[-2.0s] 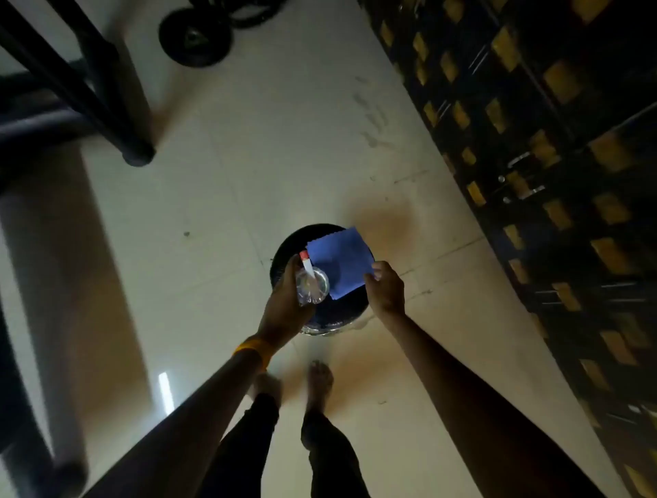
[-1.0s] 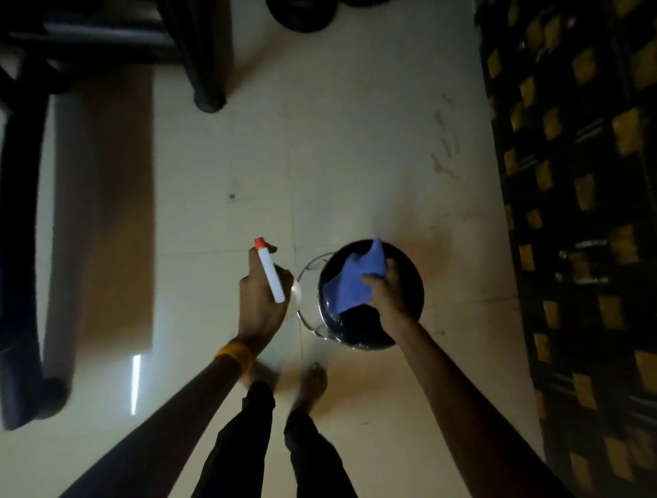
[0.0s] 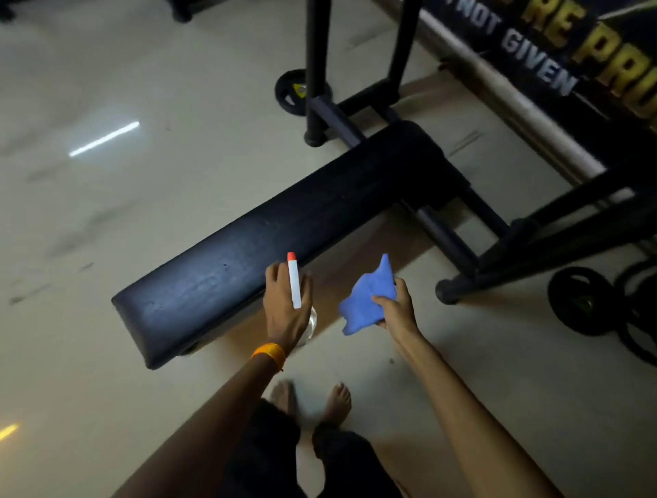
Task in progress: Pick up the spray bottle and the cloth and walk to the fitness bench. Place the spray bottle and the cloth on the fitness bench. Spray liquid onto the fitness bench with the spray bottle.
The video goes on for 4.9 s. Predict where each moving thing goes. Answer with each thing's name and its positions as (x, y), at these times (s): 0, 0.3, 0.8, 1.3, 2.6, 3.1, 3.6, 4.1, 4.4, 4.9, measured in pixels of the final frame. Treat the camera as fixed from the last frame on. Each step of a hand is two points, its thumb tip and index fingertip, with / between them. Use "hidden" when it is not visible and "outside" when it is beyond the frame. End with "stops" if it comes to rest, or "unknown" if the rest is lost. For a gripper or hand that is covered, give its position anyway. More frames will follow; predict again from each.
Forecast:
clear spray bottle with white and red nozzle: (299, 306) (272, 271) (268, 252) (268, 263) (258, 312) (274, 304) (282, 287) (279, 250) (281, 218) (292, 208)
blue cloth: (369, 297) (331, 246) (302, 215) (304, 217) (310, 210) (310, 210) (310, 210) (305, 218) (316, 203) (326, 193)
left hand: (306, 273)/(301, 278) (269, 237)/(269, 243) (260, 221)/(261, 225) (251, 234)/(253, 238) (225, 291)/(235, 299) (245, 276)/(254, 287) (258, 259)/(263, 267) (266, 223)/(268, 228) (274, 192)/(268, 197) (300, 194)/(275, 187)
right hand: (376, 301)/(381, 280) (329, 236)/(330, 221) (305, 209)/(308, 197) (298, 223)/(296, 205) (244, 260)/(232, 238) (255, 256)/(246, 230) (269, 238)/(263, 220) (313, 210)/(321, 204) (324, 190)/(327, 189) (334, 184)/(330, 170)

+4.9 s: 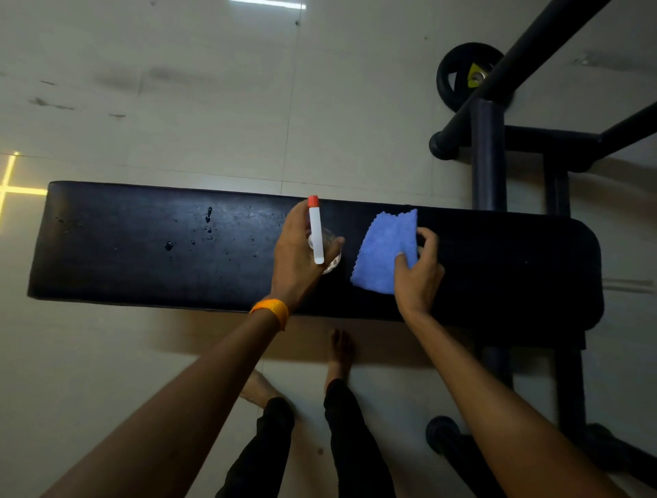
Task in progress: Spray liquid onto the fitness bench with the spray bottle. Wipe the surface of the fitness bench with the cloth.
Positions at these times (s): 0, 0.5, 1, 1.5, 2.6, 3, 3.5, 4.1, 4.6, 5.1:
blue cloth: (386, 252) (357, 294) (249, 302) (202, 285) (212, 236) (218, 250) (253, 228) (219, 253) (222, 247) (197, 228)
left hand: (340, 241)/(314, 204) (295, 312)/(301, 311) (229, 302)/(239, 319) (143, 278)/(151, 288) (145, 244)/(139, 217) (143, 243)/(136, 212) (142, 243)/(136, 210) (141, 243)/(134, 210) (138, 242)/(131, 211) (92, 252)/(62, 218)
right hand: (404, 255)/(415, 233) (359, 309)/(365, 295) (231, 334)/(239, 321) (230, 273)/(230, 271) (169, 232)/(166, 204) (179, 238)/(183, 210) (217, 204)/(239, 187) (179, 253)/(195, 223) (183, 227)/(197, 200) (155, 206)/(181, 186)

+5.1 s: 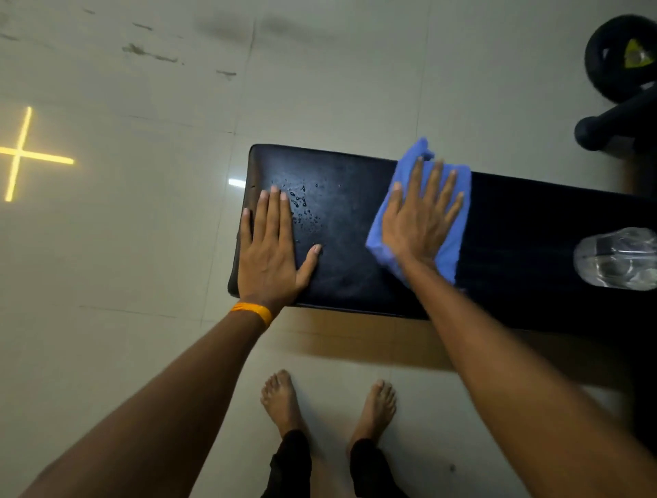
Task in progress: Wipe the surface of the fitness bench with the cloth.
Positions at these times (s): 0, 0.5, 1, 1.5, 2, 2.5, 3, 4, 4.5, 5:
blue cloth: (422, 217) (367, 243) (357, 237) (312, 236) (305, 255) (357, 240) (376, 237) (426, 245) (493, 254) (528, 269)
left hand: (316, 242)/(280, 195) (312, 240)/(279, 196) (388, 233)/(367, 192) (349, 241)/(336, 201) (345, 267)/(327, 227) (392, 221)/(389, 178) (404, 200)/(393, 163) (359, 209)/(347, 172) stops
right hand: (402, 186)/(428, 162) (338, 221)/(357, 186) (405, 204)/(413, 176) (398, 207)/(411, 174) (397, 207)/(409, 175) (449, 221)/(459, 189) (488, 227)/(506, 196) (386, 234)/(399, 195) (454, 252)/(465, 213) (493, 271)/(513, 237)

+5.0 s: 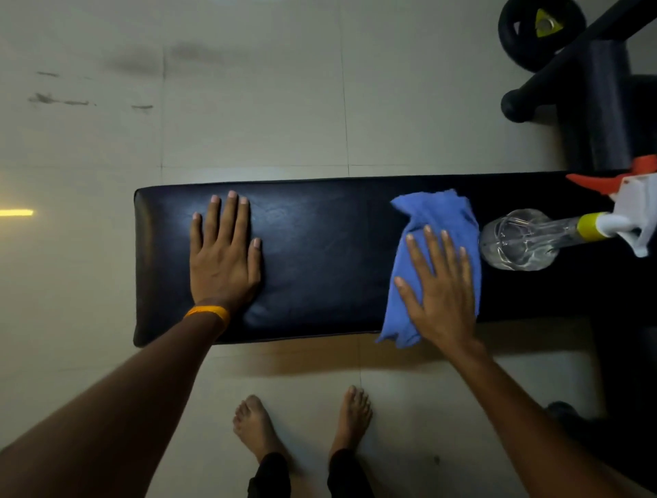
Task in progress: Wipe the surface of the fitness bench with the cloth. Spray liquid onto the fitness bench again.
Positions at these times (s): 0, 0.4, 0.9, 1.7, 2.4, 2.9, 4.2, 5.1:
clear spray bottle with white and red nozzle: (554, 234) (554, 234) (554, 234) (554, 234) (554, 234) (554, 234) (501, 222) (515, 362)
blue cloth: (433, 265) (423, 233) (362, 253) (250, 251) (329, 262) (404, 261) (406, 254) (402, 249)
left hand: (252, 238)/(237, 198) (252, 237)/(237, 198) (189, 256)/(158, 219) (174, 262)/(158, 225) (176, 261)/(158, 224) (296, 247)/(284, 208) (457, 272)/(432, 238) (443, 273)/(428, 236)
right hand: (401, 273)/(416, 235) (388, 217)/(410, 184) (320, 242)/(348, 207) (204, 242)/(199, 202) (310, 256)/(304, 221) (398, 238)/(412, 207) (552, 241)/(587, 237) (556, 328)/(560, 325)

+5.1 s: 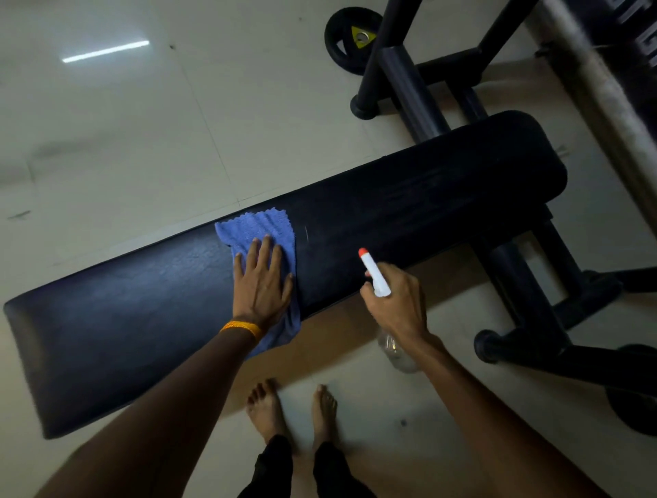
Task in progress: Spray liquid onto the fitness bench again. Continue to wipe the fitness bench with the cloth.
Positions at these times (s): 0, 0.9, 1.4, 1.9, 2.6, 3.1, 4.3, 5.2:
clear spray bottle with white and red nozzle: (391, 318) (438, 284) (483, 255) (485, 258) (383, 223) (195, 258) (177, 282) (177, 282)
blue cloth: (263, 274) (263, 274) (263, 274) (263, 274) (263, 274) (263, 274) (272, 280) (434, 206)
left hand: (291, 275)/(275, 250) (401, 230)/(382, 196) (434, 206)/(408, 173) (431, 210)/(408, 174) (312, 233)/(283, 209) (140, 311)/(105, 290) (253, 320)/(238, 324) (380, 194)/(383, 183)
right hand: (368, 287)/(370, 283) (442, 241)/(449, 249) (498, 216)/(499, 205) (499, 220)/(497, 214) (375, 189)/(376, 177) (138, 238)/(148, 218) (264, 253)/(256, 250) (486, 198)/(477, 197)

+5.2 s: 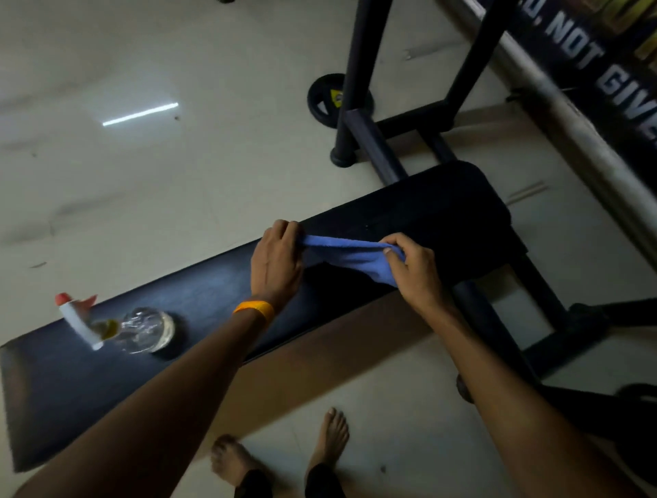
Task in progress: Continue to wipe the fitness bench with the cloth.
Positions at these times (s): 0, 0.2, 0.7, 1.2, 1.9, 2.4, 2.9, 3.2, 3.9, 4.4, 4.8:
blue cloth: (354, 256) (371, 267) (377, 247) (418, 220) (428, 213) (444, 191) (449, 193) (443, 231) (472, 227) (447, 200) (445, 215)
left hand: (294, 250)/(298, 240) (312, 240)/(319, 223) (348, 202)/(360, 193) (344, 240)/(331, 219) (359, 229)/(346, 207) stops
right hand: (390, 249)/(383, 248) (410, 255)/(401, 252) (437, 246)/(435, 233) (405, 211)/(410, 192) (407, 198)/(417, 174) (432, 167)/(442, 161) (438, 166)/(448, 158) (435, 217)/(446, 208) (464, 206)/(483, 201) (434, 174)/(452, 163) (433, 203)/(446, 187)

